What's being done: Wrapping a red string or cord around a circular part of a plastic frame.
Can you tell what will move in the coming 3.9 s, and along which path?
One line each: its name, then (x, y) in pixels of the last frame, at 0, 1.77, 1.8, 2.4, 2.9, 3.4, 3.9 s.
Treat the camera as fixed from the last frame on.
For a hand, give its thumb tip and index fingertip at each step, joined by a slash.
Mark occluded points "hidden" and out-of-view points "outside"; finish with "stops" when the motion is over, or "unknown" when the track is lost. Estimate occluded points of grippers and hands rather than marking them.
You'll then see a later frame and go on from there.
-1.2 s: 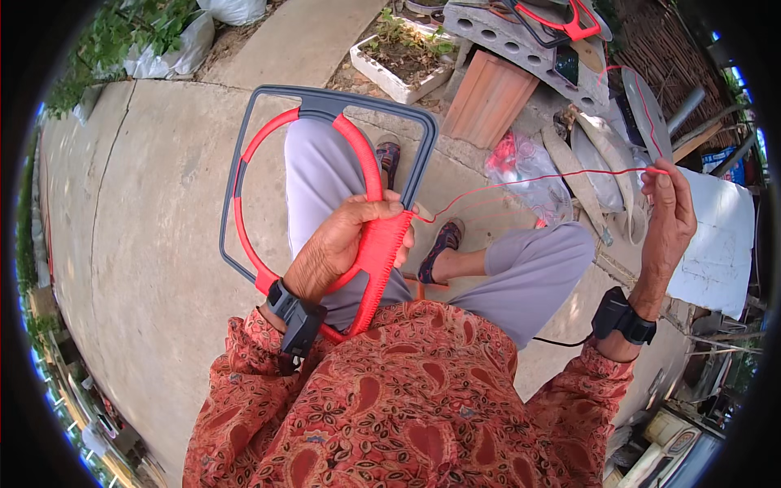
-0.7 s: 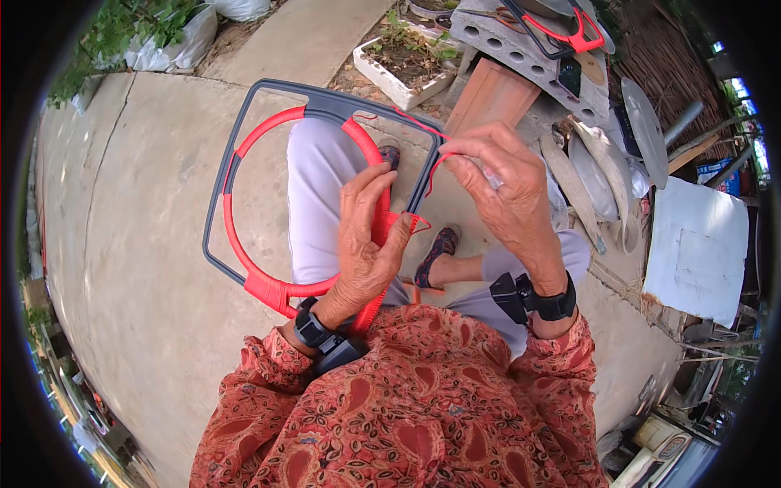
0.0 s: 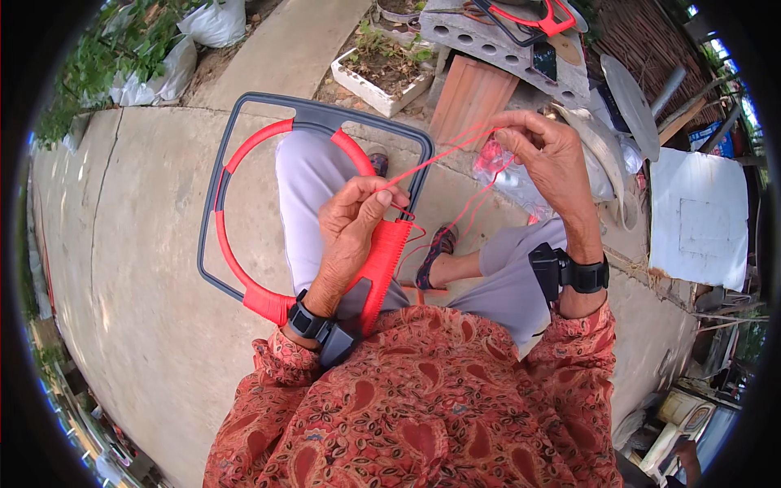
thin red cord: (461, 146) (489, 236) (499, 236) (491, 268) (422, 238) (438, 249) (436, 247)
left hand: (388, 192)/(397, 190) (379, 202)/(376, 197) (375, 202)/(372, 195) (394, 223)/(400, 210) (398, 216)/(402, 206) (391, 210)/(396, 211) (396, 214)/(393, 211)
right hand: (501, 132)/(498, 128) (558, 266)/(555, 276) (583, 276)/(581, 287) (590, 289)/(588, 280) (433, 237)/(429, 246) (452, 254)/(453, 264) (447, 257)/(452, 266)

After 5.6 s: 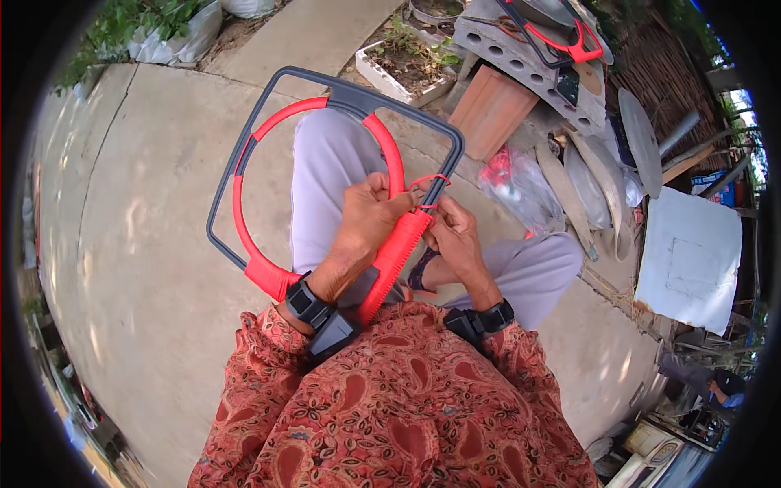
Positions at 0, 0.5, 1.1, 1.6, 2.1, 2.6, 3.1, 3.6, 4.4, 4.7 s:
thin red cord: (430, 183) (430, 193) (489, 255) (496, 278) (440, 226) (458, 239) (453, 236) (475, 213) (414, 160) (476, 170)
left hand: (418, 195)/(413, 190) (414, 197)/(409, 193) (413, 170)/(418, 191) (427, 183)/(423, 195) (422, 188)/(423, 197) (421, 205)/(417, 202) (424, 202)/(419, 196) (418, 196)/(420, 194) (413, 175)/(413, 181) (412, 181)/(414, 181)
right hand: (424, 214)/(414, 197) (427, 202)/(416, 196) (562, 317)/(561, 318) (585, 304)/(586, 302) (448, 228)/(442, 234) (465, 248)/(472, 265) (461, 245)/(469, 259) (508, 207)/(502, 212) (423, 190)/(435, 194) (485, 149)/(475, 156)

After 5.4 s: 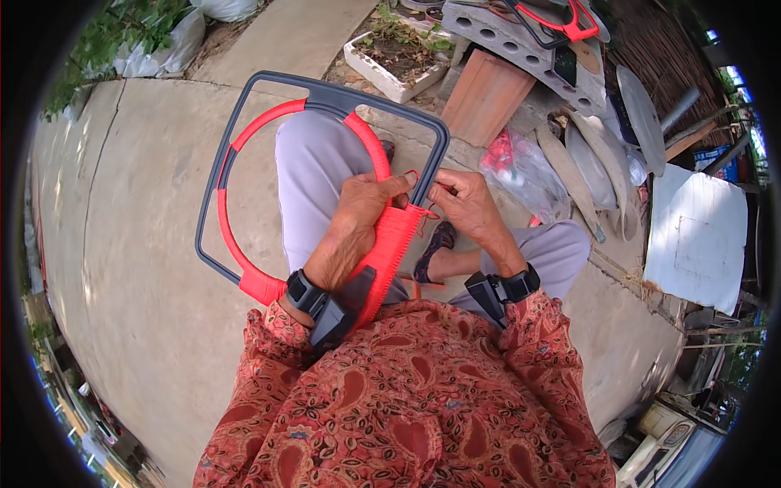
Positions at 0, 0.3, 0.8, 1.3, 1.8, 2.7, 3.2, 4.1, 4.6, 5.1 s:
gray plastic frame with red-wrapped ring: (320, 195) (322, 195) (322, 196) (323, 193) (322, 201) (301, 203) (308, 195) (317, 195) (320, 203) (327, 204)
thin red cord: (427, 207) (428, 204) (421, 198) (484, 184) (518, 193) (426, 202) (432, 186) (428, 177) (490, 252) (513, 282)
left hand: (413, 180)/(410, 185) (414, 178)/(413, 182) (409, 179)/(408, 174) (431, 228)/(447, 204) (415, 182)/(417, 181) (418, 196)/(419, 181) (420, 188)/(421, 176) (412, 181)/(415, 186) (405, 179)/(400, 169) (403, 188)/(400, 188)
right hand: (423, 186)/(420, 186) (420, 190)/(415, 187) (423, 190)/(419, 192) (540, 142)/(515, 152) (645, 158)/(633, 151) (418, 202)/(412, 203) (422, 190)/(418, 196) (435, 205)/(436, 194) (569, 286)/(552, 294) (627, 327)/(623, 333)

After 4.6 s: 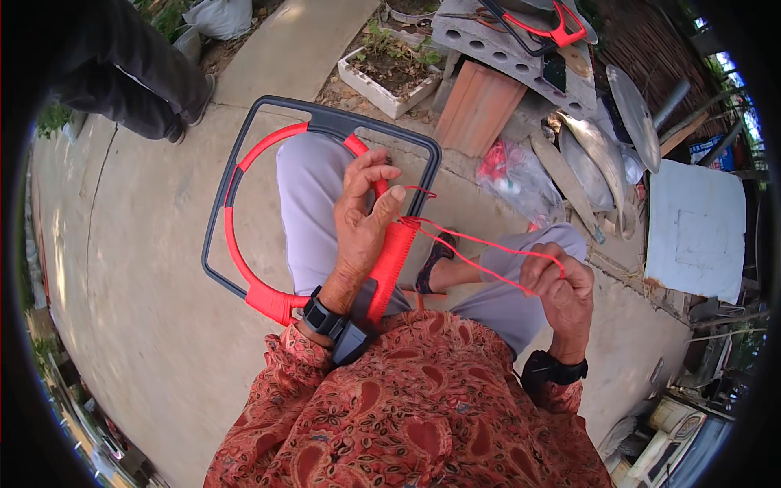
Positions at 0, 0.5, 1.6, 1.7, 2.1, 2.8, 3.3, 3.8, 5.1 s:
thin red cord: (482, 254) (510, 282) (454, 240) (455, 242) (444, 242) (419, 169) (397, 173) (423, 192) (430, 209)
left hand: (399, 188)/(395, 179) (398, 196)/(396, 196) (403, 213)/(405, 217) (404, 214)/(405, 218) (421, 221)/(404, 217) (399, 187)/(407, 193) (408, 194)/(411, 199) (408, 190)/(400, 190) (412, 198)/(418, 196)
right hand: (557, 282)/(543, 290) (624, 320)/(620, 326) (468, 261)/(479, 279) (466, 262)/(477, 280) (464, 269)/(475, 285) (435, 175)/(434, 168) (414, 214)/(416, 215) (448, 211)/(442, 213) (429, 204)/(435, 213)

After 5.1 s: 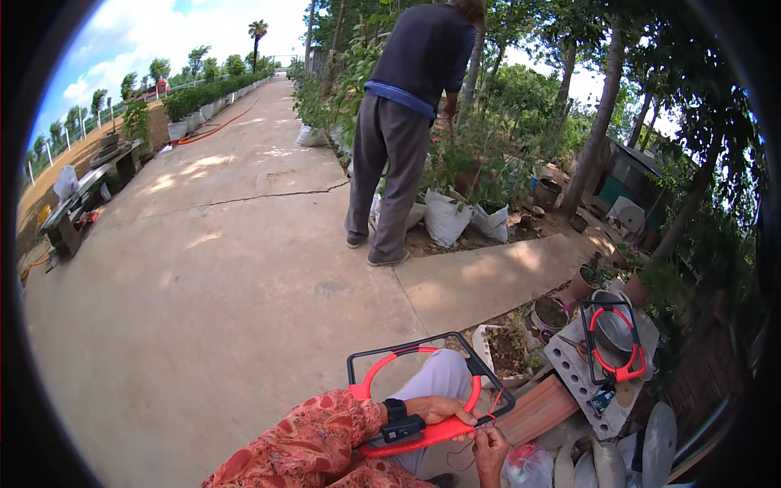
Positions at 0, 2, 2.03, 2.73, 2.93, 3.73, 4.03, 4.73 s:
gray plastic frame with red-wrapped ring: (427, 393) (444, 396) (446, 395) (443, 394) (444, 395) (433, 393) (435, 389) (442, 386)
thin red cord: (478, 433) (477, 431) (479, 430) (469, 447) (472, 449) (473, 443) (499, 443) (495, 417)
left hand: (479, 420)/(479, 423) (467, 420)/(473, 418) (468, 420)/(473, 418) (469, 424)/(474, 422) (471, 421)/(472, 420) (476, 427)/(473, 423) (467, 400)/(464, 387) (481, 398)/(483, 398)
right hand: (480, 430)/(478, 438) (483, 437)/(476, 447) (484, 436)/(476, 447) (466, 456)/(471, 467) (471, 455)/(474, 468) (471, 448)/(473, 459) (507, 448)/(506, 455) (492, 442)/(487, 442)

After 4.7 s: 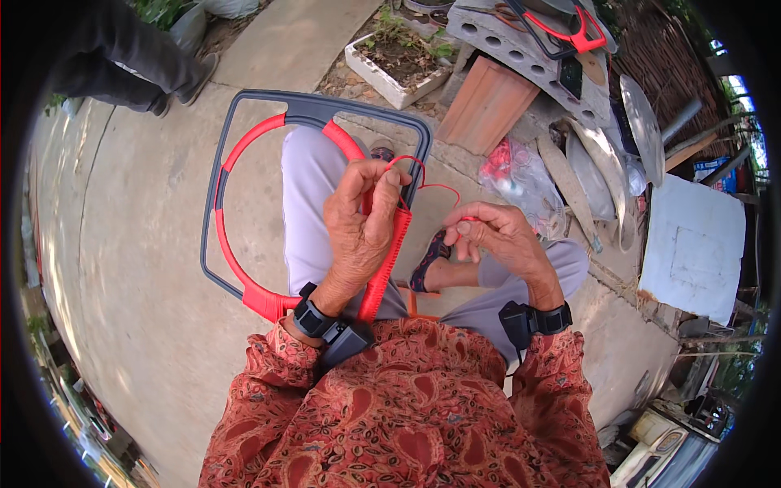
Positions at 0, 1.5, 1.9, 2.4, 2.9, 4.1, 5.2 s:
thin red cord: (439, 187) (417, 165) (411, 178) (504, 295) (510, 291) (509, 283) (425, 189)
left hand: (391, 176)/(395, 172) (388, 184)/(387, 184) (401, 190)/(398, 192) (380, 192)/(384, 192) (395, 216)/(408, 225) (407, 206)/(411, 212) (403, 191)/(410, 182)
right hand: (462, 227)/(453, 226) (396, 189)/(409, 170) (411, 200)/(417, 188) (643, 305)/(633, 308) (629, 302)/(623, 305) (584, 316)/(581, 321) (439, 196)/(445, 189)

